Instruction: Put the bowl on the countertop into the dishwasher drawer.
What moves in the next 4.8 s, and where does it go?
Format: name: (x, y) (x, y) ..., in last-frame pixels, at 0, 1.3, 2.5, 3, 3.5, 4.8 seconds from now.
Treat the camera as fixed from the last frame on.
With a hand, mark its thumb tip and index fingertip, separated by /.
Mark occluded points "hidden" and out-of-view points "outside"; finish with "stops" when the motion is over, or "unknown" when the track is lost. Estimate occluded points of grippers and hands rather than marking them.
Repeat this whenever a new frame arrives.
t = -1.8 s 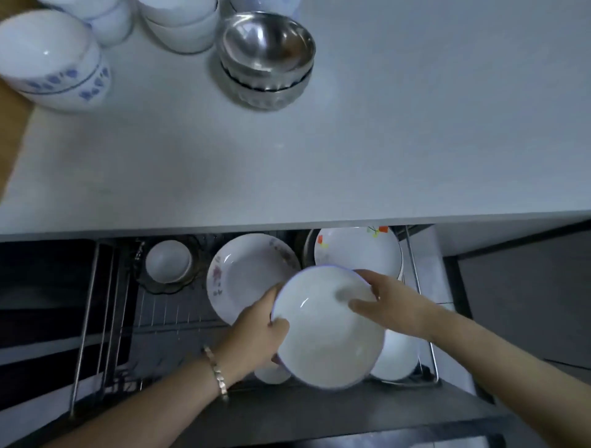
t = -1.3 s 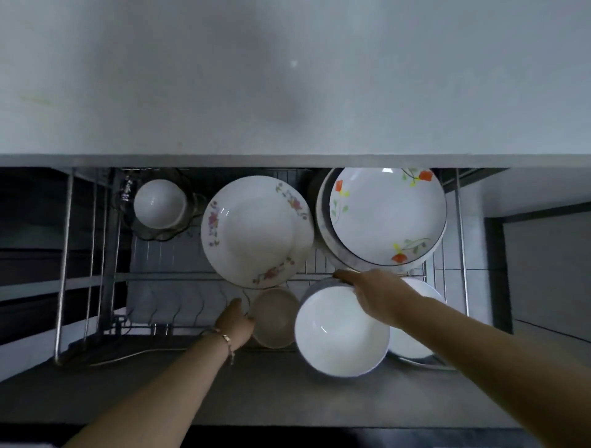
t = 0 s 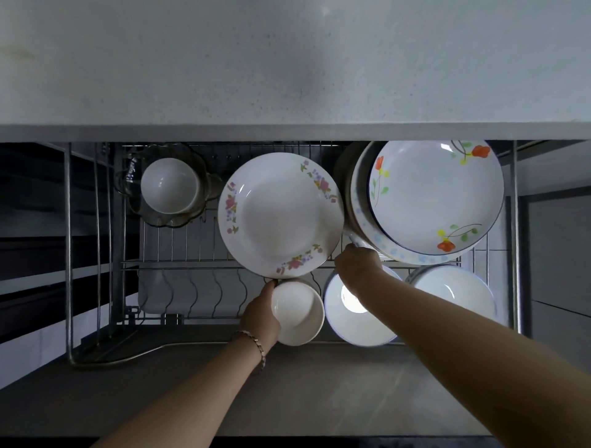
white blue-rimmed bowl stack: (360, 312) hidden (363, 298) stops
stack of steel bowls: hidden outside (201, 301) stops
blue-flowered white bowl stack: outside outside outside outside outside (210, 64)
left hand: (267, 312)/(276, 274) outside (178, 295)/(178, 288) (166, 303)/(166, 277) (113, 237)/(127, 223) (77, 82)/outside
right hand: (355, 273)/(347, 257) outside (229, 285)/(230, 276) (230, 275)/(228, 265) (188, 253)/(195, 236) (288, 67)/(256, 11)

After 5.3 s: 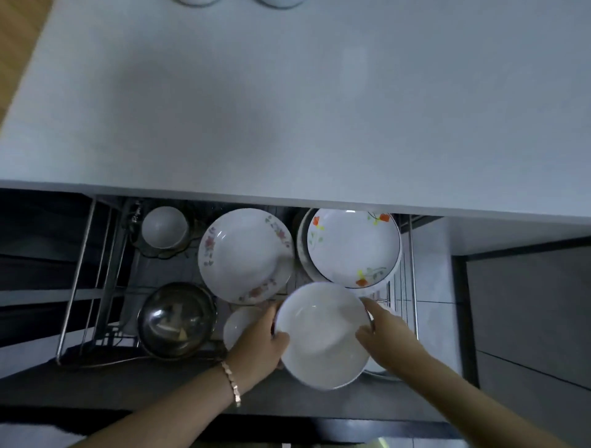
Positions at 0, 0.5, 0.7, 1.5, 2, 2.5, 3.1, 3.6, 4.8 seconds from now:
blue-flowered white bowl stack: (323, 335) (382, 344) (377, 339) (383, 337) hidden hidden hidden (384, 334) (384, 334)
plain white bowl stack: outside outside outside outside outside outside (207, 51) (259, 280) (306, 334)
left hand: (285, 328)/(290, 296) (356, 363)/(340, 335) (346, 355)/(340, 339) (343, 319)/(345, 313) (171, 120)/(186, 114) (109, 62)/(123, 58) (122, 18)/(130, 38) (207, 299)/(230, 260) (273, 331)/(277, 318)
right hand: (362, 329)/(349, 297) (408, 317)/(390, 295) (397, 310)/(378, 290) (401, 308)/(392, 299) (267, 116)/(265, 121) outside (215, 83)/(208, 78) (293, 265)/(286, 240) (331, 329)/(331, 315)

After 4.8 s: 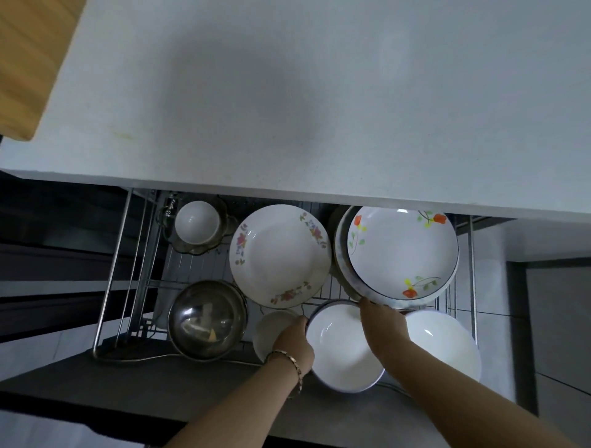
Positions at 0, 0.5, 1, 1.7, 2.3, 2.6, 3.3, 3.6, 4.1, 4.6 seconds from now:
pale blue bowl stack: outside outside outside outside (199, 262) (182, 316) (199, 318) stops
left hand: (307, 340)/(312, 325) (272, 227)/(280, 222) (212, 19)/(226, 17) (222, 20)/(219, 23) (153, 293)/(169, 237) (154, 334)/(168, 304) (168, 323)/(176, 296) (174, 323)/(176, 297) (170, 319)/(166, 306) (185, 309)/(182, 293)
right hand: (372, 343)/(373, 327) (332, 227)/(334, 238) outside (325, 3)/outside (236, 290)/(222, 226) (200, 299)/(213, 286) (220, 325)/(233, 302) (228, 325)/(238, 312) (223, 317)/(239, 305) (214, 324)/(224, 298)

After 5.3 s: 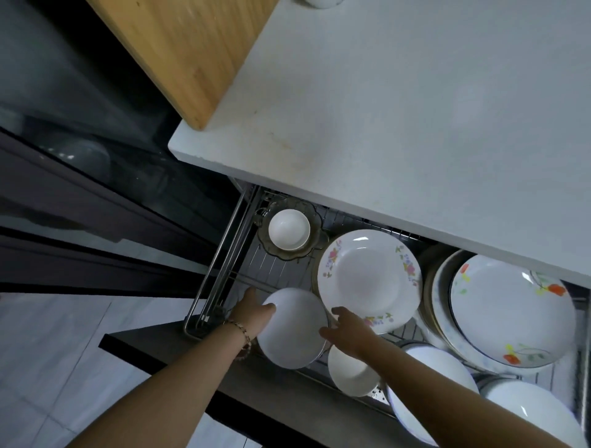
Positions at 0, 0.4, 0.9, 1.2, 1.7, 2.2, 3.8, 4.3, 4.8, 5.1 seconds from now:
blue-flowered white bowl stack: (323, 3) (323, 3) (323, 3) outside (356, 99) (412, 362) (444, 366) (444, 366) (444, 366) hidden
wire dish rack drawer: (365, 323) (365, 323) (365, 323) (365, 323) (365, 323) (365, 323) (364, 349) (376, 311) (398, 253) (398, 242)
left hand: (275, 307)/(257, 285) (288, 131)/(292, 142) (276, 14)/(285, 18) (268, 34)/(273, 34) (318, 66)/(320, 64) (372, 359)/(395, 331) outside unknown
right hand: (318, 328)/(327, 312) (355, 156)/(349, 170) outside outside (390, 95)/(378, 84) (493, 395)/(468, 361) outside outside (512, 322)/(496, 324) (513, 289)/(501, 271)

